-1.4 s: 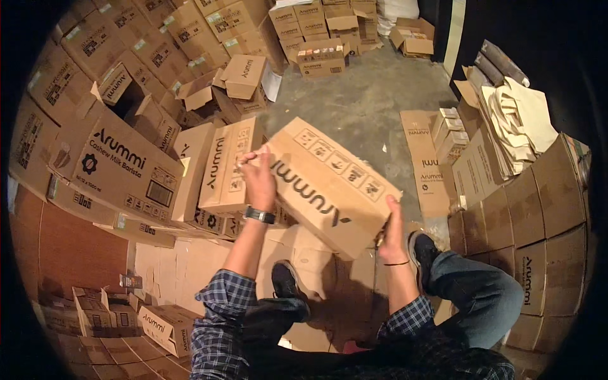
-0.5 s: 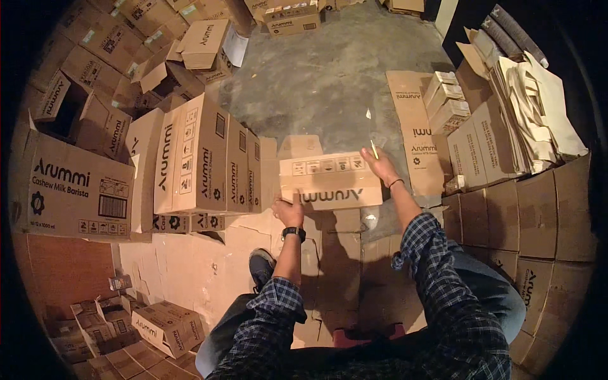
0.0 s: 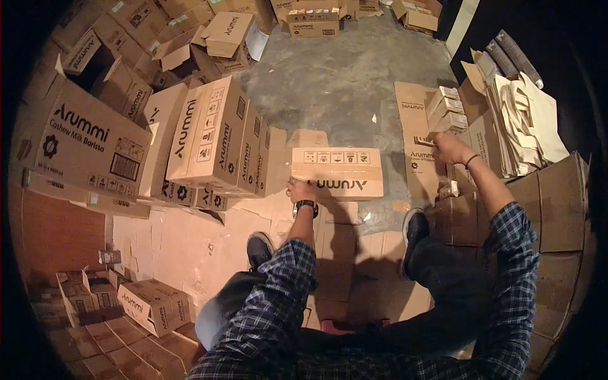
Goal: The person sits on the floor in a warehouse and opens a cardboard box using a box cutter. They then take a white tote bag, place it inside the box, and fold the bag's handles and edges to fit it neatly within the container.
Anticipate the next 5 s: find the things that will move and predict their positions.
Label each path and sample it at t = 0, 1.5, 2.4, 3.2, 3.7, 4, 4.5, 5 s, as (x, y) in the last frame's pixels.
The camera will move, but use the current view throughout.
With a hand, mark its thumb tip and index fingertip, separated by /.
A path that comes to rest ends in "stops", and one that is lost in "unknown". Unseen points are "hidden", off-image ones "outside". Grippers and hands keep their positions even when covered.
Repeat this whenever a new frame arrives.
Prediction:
Arummi cardboard box: (336, 174) (297, 196) (270, 229) (244, 244) (251, 239) stops
yellow box cutter: (426, 141) (346, 161) (324, 179) (262, 202) (280, 206) (285, 203) (286, 207) (277, 203)
left hand: (312, 183)/(292, 178) (271, 213)/(268, 209) (236, 270)/(250, 255) (248, 274)/(228, 283) (253, 210)/(251, 204) stops
right hand: (438, 150)/(431, 142) (333, 170)/(343, 158) (306, 193)/(316, 187) (257, 213)/(259, 199) (288, 210)/(283, 198) (292, 210)/(290, 203) (294, 209)/(301, 213) (284, 202)/(287, 200)

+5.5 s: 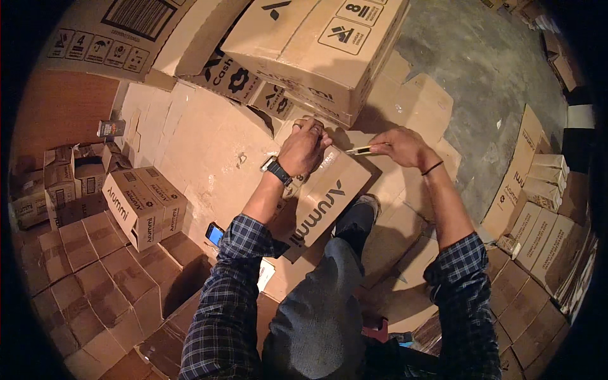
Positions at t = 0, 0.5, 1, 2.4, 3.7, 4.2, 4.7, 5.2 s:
Arummi cardboard box: (318, 195) (318, 195) (318, 195) (314, 199) (302, 191) (295, 209) (301, 196) (306, 214)
yellow box cutter: (363, 150) (371, 159) (351, 166) (375, 163) (294, 233) (293, 213) (328, 198) (367, 182)
left hand: (329, 142)/(323, 138) (333, 139)/(324, 140) (340, 135)/(324, 137) (329, 158)/(324, 138) (246, 196)/(238, 180) (305, 248)/(281, 226) (304, 253)/(287, 234) (327, 280)/(328, 260)
right hand: (372, 151)/(373, 148) (387, 164)/(382, 155) (351, 180)/(356, 164) (341, 179)/(377, 164) (313, 237)/(306, 227) (322, 209)/(309, 200) (285, 228)/(282, 223) (387, 189)/(383, 185)

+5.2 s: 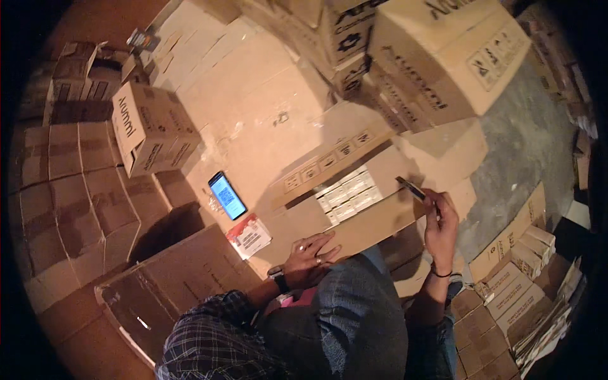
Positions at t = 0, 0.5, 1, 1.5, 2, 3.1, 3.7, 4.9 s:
Arummi cardboard box: (347, 198) (338, 182) (330, 169) (347, 154) (344, 164) (323, 175) (281, 175) (297, 156)
yellow box cutter: (412, 189) (434, 235) (500, 252) hidden hidden hidden hidden hidden
left hand: (331, 268)/(340, 249) (324, 234)/(338, 224) (322, 222)/(331, 209) (330, 202)/(340, 186) (328, 210)/(329, 198) (280, 201)/(270, 182) (232, 175)/(236, 172) (317, 204)/(311, 179)
right hand: (428, 202)/(425, 198) (438, 236)/(432, 249) (501, 265)/(501, 262) (428, 338)/(427, 333) (412, 330)/(413, 326) (363, 169)/(390, 147) (318, 185)/(345, 161) (372, 199)/(384, 174)

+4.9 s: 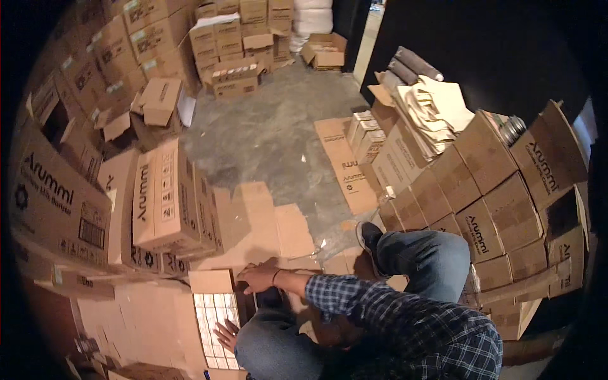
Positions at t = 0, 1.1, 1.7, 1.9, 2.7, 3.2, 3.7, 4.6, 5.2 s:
white tote bag: (435, 109) (433, 88) (337, 261) (335, 265) (323, 255) (320, 265) (291, 263) (288, 247) (282, 256)
left hand: (245, 326)/(229, 321) (169, 312)/(149, 282) (239, 300)/(231, 288) (274, 289)/(263, 273) (304, 299)/(291, 283) (307, 293)/(296, 287) (292, 291)/(275, 282) (303, 296)/(284, 290) (299, 296)/(278, 287)
right hand: (251, 291)/(241, 276) (490, 46)/(474, 34) (382, 167)/(377, 153) (377, 199)/(362, 179) (298, 268)/(297, 255) (310, 288)/(304, 271) (269, 253)/(268, 248) (208, 295)/(204, 294) (217, 293)/(200, 294)

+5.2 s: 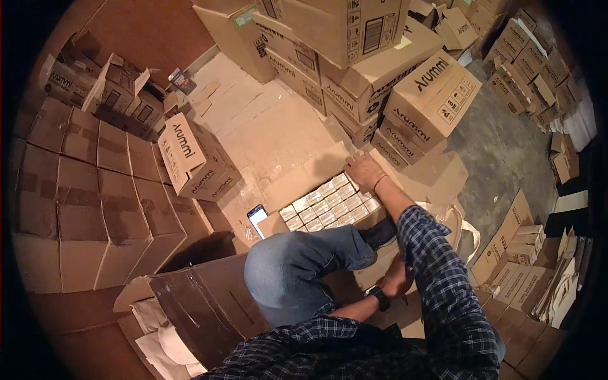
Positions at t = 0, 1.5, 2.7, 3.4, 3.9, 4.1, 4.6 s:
white tote bag: (447, 233) (440, 267) (431, 268) (427, 264) (442, 262) (444, 260) (447, 252)
pack of small milk cartons: (360, 188) (429, 246) (412, 266) (408, 268) (427, 262) stops
clear plastic wrap scrap: hidden hidden hidden hidden (462, 219) (452, 233) hidden
left hand: (422, 268)/(418, 244) (415, 233)/(412, 215) (422, 254)/(424, 238) (419, 260)/(420, 236) (421, 259)/(424, 239) (424, 259)/(427, 241) (413, 264)/(414, 253)
right hand: (363, 185)/(351, 168) (414, 272)/(416, 252) (414, 255)/(420, 244) (426, 271)/(421, 255) (447, 226)/(445, 226) (464, 214)/(466, 212) (376, 201)/(369, 189)

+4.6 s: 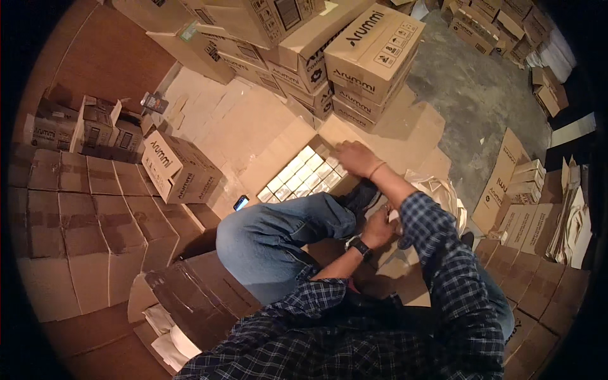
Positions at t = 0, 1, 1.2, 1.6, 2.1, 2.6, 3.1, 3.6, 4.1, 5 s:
white tote bag: (432, 201) (430, 197) (430, 197) (422, 214) (433, 207) (433, 209) (426, 208) (430, 205) (424, 209) (434, 211)
pack of small milk cartons: (318, 163) (323, 167) (325, 164) (412, 145) (400, 200) (401, 198) (409, 197) (413, 199) (419, 203) (419, 203)
pack of small milk cartons: (309, 173) (309, 173) (309, 173) (309, 173) (309, 173) (309, 173) (309, 173) (321, 166) (322, 167) (413, 193)
left hand: (397, 220)/(397, 209) (395, 228)/(392, 216) (394, 225)/(393, 214) (390, 208)/(390, 193) (395, 198)/(395, 184) (400, 204)/(400, 189) (405, 206)/(405, 190) (402, 230)/(400, 212) (383, 245)/(384, 228) (407, 204)/(405, 186)
right hand: (346, 166)/(336, 155) (330, 162)/(326, 157) (332, 163)/(322, 155) (415, 161)/(425, 118) (407, 213)/(403, 182) (394, 216)/(404, 186) (407, 210)/(420, 192) (325, 173)/(328, 167) (325, 168)/(330, 156) (415, 199)/(421, 182)

